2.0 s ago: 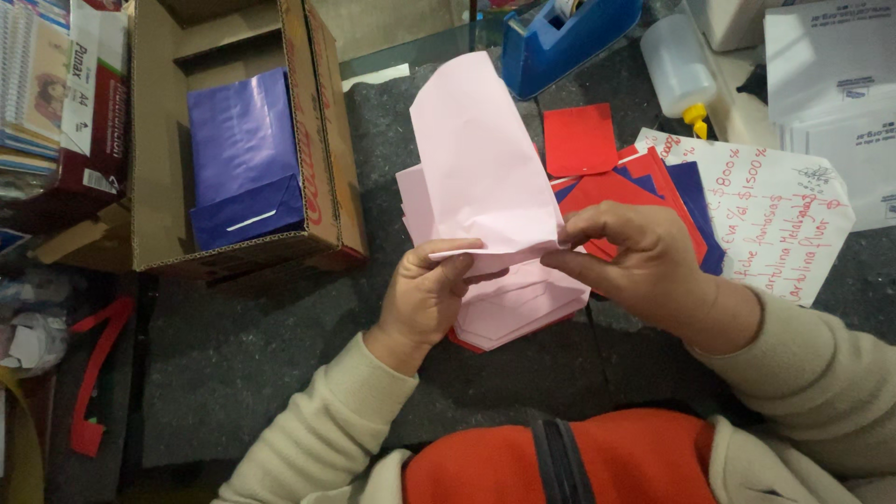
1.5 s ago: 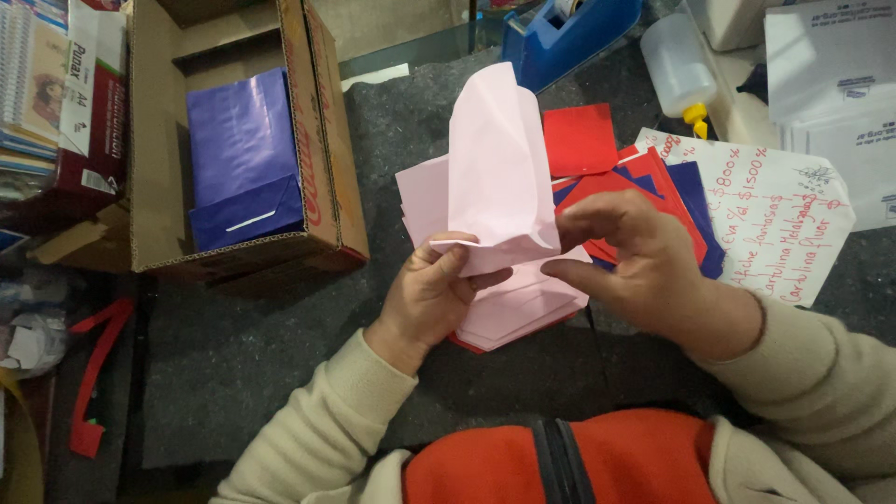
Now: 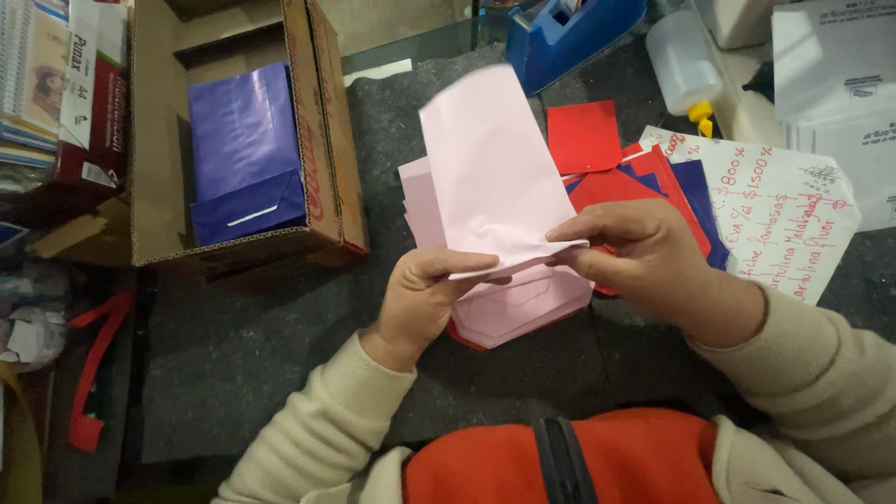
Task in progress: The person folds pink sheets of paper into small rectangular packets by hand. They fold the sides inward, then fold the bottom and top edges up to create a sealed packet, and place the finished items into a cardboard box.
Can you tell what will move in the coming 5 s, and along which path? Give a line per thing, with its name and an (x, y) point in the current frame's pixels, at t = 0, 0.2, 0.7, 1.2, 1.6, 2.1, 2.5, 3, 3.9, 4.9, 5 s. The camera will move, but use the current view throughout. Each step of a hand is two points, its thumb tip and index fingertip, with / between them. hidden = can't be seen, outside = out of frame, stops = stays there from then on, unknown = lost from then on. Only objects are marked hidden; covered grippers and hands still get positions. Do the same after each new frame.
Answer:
pink paper bag with folded sides: (497, 175) (495, 170) (502, 176) (503, 190) (512, 214) (505, 250) (510, 266) stops
left hand: (482, 273)/(493, 265) (474, 267)/(489, 260) (477, 271)/(491, 241) (484, 276)/(494, 263) (470, 275)/(470, 259) (431, 223)/(428, 217) (465, 218)/(467, 178) (515, 237)/(516, 192) (525, 254)/(536, 200) (527, 270)/(536, 207) (528, 264)/(536, 207)
right hand: (570, 260)/(554, 239) (565, 260)/(554, 230) (571, 250)/(561, 230) (578, 250)/(567, 240) (580, 263)/(576, 251) (564, 265)/(550, 194) (539, 247)/(532, 217) (594, 187)/(584, 177) (599, 339)/(593, 288) (552, 333)/(530, 304) (535, 332)/(514, 304)

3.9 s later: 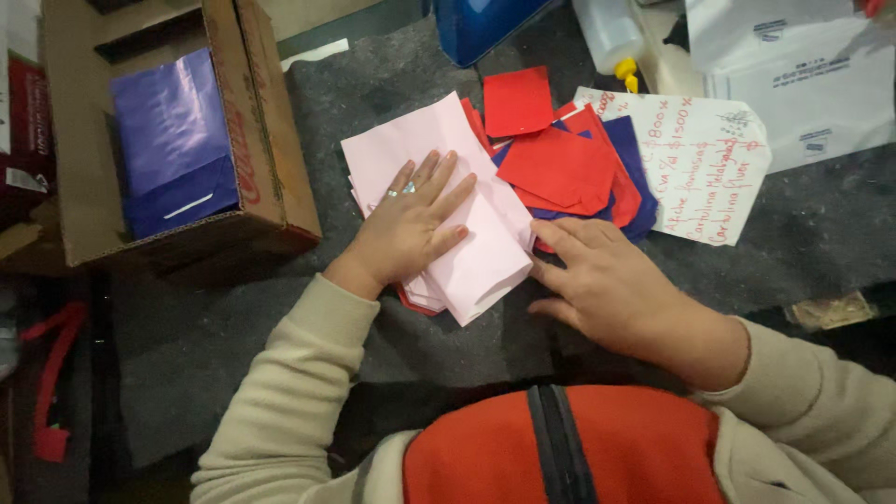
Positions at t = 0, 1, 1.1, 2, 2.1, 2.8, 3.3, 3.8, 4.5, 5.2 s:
left hand: (465, 233)/(473, 176) (469, 248)/(474, 183) (469, 242)/(474, 184) (445, 212)/(465, 178) (438, 205)/(460, 171) (445, 208)/(463, 173) (462, 231)/(461, 171) (465, 257)/(462, 173) (465, 248)/(462, 174) (473, 257)/(465, 174)
right hand: (537, 311)/(528, 261) (488, 309)/(463, 281) (473, 309)/(449, 282) (461, 307)/(428, 282) (455, 313)/(422, 285) (459, 316)/(433, 290) (461, 319)/(435, 291) (495, 339)/(454, 315) (493, 313)/(466, 295) (544, 272)/(536, 250)

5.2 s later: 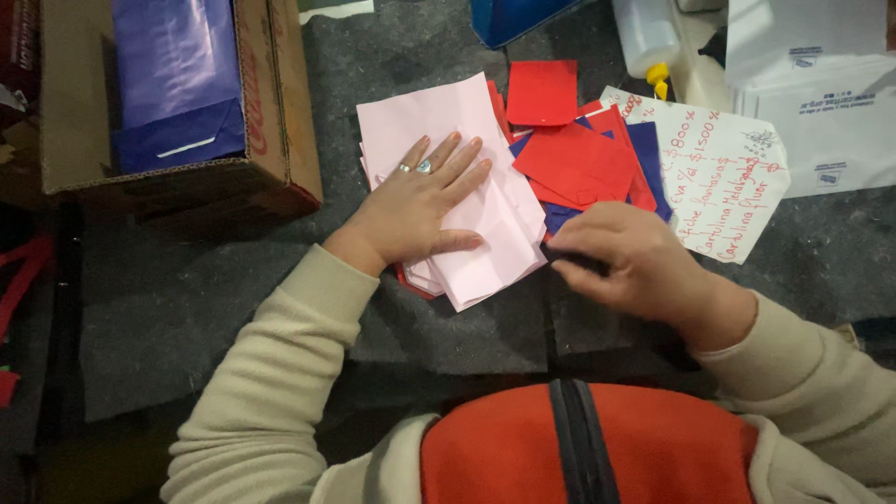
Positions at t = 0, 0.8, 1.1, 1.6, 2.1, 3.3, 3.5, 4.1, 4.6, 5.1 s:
pink paper bag with folded sides: (472, 227) (470, 225) (468, 228) (467, 228) (462, 224) (463, 215) (463, 216) (466, 231) (468, 235) (460, 213)
left hand: (485, 246)/(486, 160) (481, 247)/(506, 202) (481, 266)/(483, 177) (485, 280)/(482, 177) (480, 299)/(480, 174) (477, 181)/(472, 129) (481, 193)/(473, 130) (481, 205)/(472, 139) (443, 217)/(434, 206) (436, 158)/(424, 130)
right hand: (560, 269)/(556, 245) (571, 246)/(553, 228) (533, 234)/(500, 211) (582, 288)/(536, 267) (475, 245)/(477, 167) (436, 261)/(461, 170) (446, 273)/(472, 182) (471, 328)/(499, 211) (478, 332)/(502, 215) (485, 336)/(500, 209)

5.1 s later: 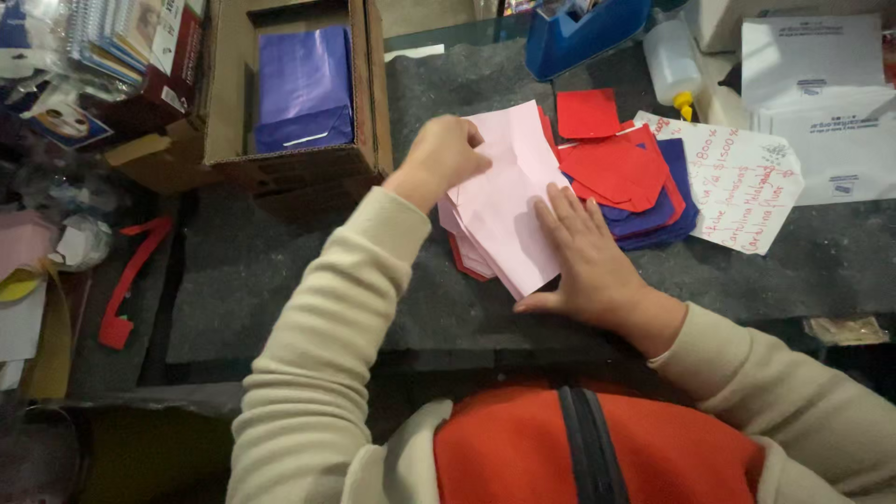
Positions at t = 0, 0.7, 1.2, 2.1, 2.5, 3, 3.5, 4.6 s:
pink paper bag with folded sides: (504, 210) (332, 58) (340, 67) (331, 60) (316, 59) stops
wide flat pink paper bag: (501, 126) (501, 126) (501, 126) (501, 126) (501, 126) (485, 132) (479, 134) (484, 145)
left hand: (487, 165)/(477, 144) (286, 89)/(241, 63) (300, 107)/(245, 85) (361, 76)/(311, 75) (376, 72)/(333, 41) (500, 223)/(488, 188) (499, 227)/(490, 185) (503, 237)/(496, 200)
right hand: (521, 312)/(541, 200) (545, 257)/(557, 191) (548, 254)/(552, 209) (519, 204)/(520, 172) (518, 204)/(521, 177) (535, 175)/(524, 163) (524, 183)/(525, 164) (541, 161)/(544, 146)

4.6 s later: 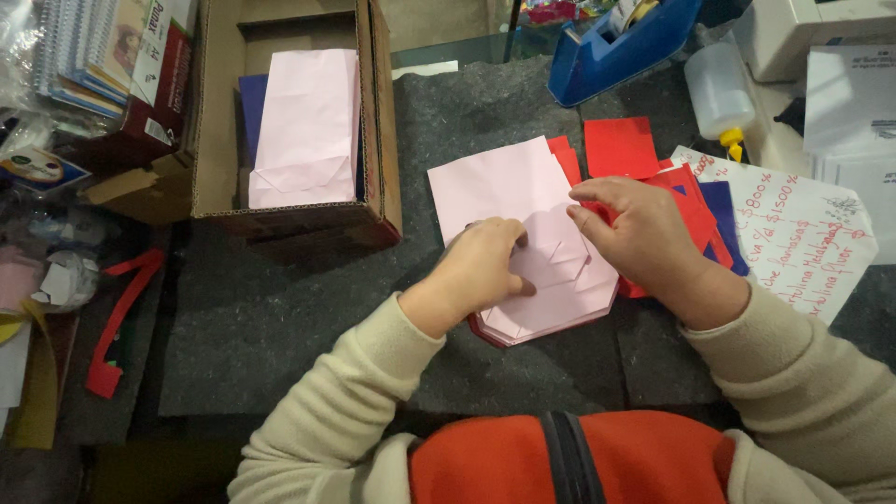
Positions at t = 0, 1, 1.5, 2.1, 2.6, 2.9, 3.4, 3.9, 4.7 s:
wide flat pink paper bag: (510, 217) (521, 209) (560, 252) (547, 220) (544, 214) (535, 219) (501, 232) stops
left hand: (528, 291)/(519, 248) (514, 263)/(524, 259) (474, 247)/(486, 256) (488, 232)/(473, 230) (474, 212)/(462, 196) (477, 213)/(473, 185) (541, 240)/(530, 241) (543, 248)/(527, 247) (544, 249)/(529, 250)
right hand: (572, 214)/(576, 194) (560, 269)/(551, 255) (582, 213)/(604, 181) (598, 215)/(615, 193) (604, 200)/(618, 172) (594, 205)/(590, 189) (556, 251)/(545, 238) (544, 262)/(538, 231) (551, 246)/(539, 241)

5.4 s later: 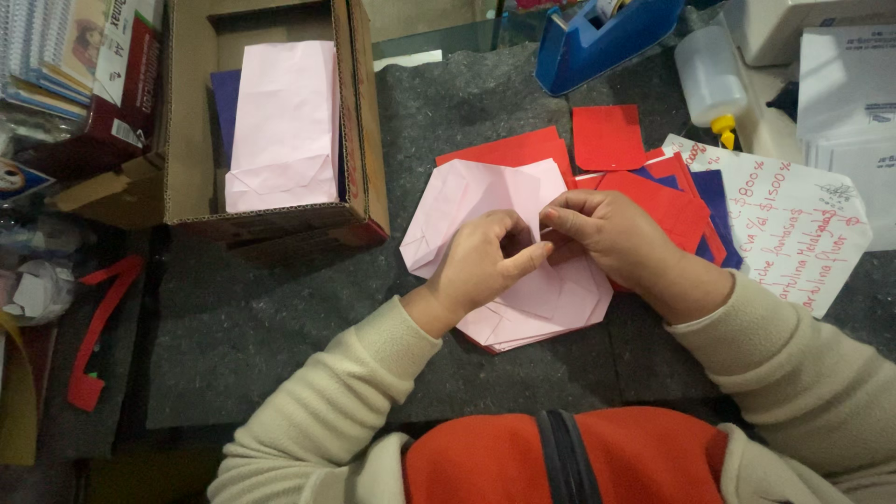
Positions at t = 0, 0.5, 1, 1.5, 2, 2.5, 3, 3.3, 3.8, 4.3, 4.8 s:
left hand: (548, 250)/(525, 245) (539, 243)/(526, 243) (531, 224)/(525, 238) (536, 247)/(523, 242) (535, 248)/(524, 242) (540, 254)/(525, 246) (540, 252)/(524, 245) (541, 250)/(525, 243) (531, 218)/(524, 220) (527, 222)/(524, 227) (521, 229)/(526, 236)
right hand: (550, 212)/(539, 223) (545, 227)/(536, 229) (546, 255)/(537, 243) (544, 256)/(537, 241) (547, 240)/(539, 235) (552, 215)/(544, 222) (554, 220)/(544, 219) (553, 220)/(544, 221) (541, 238)/(536, 219) (536, 240)/(532, 224) (539, 239)/(536, 229)

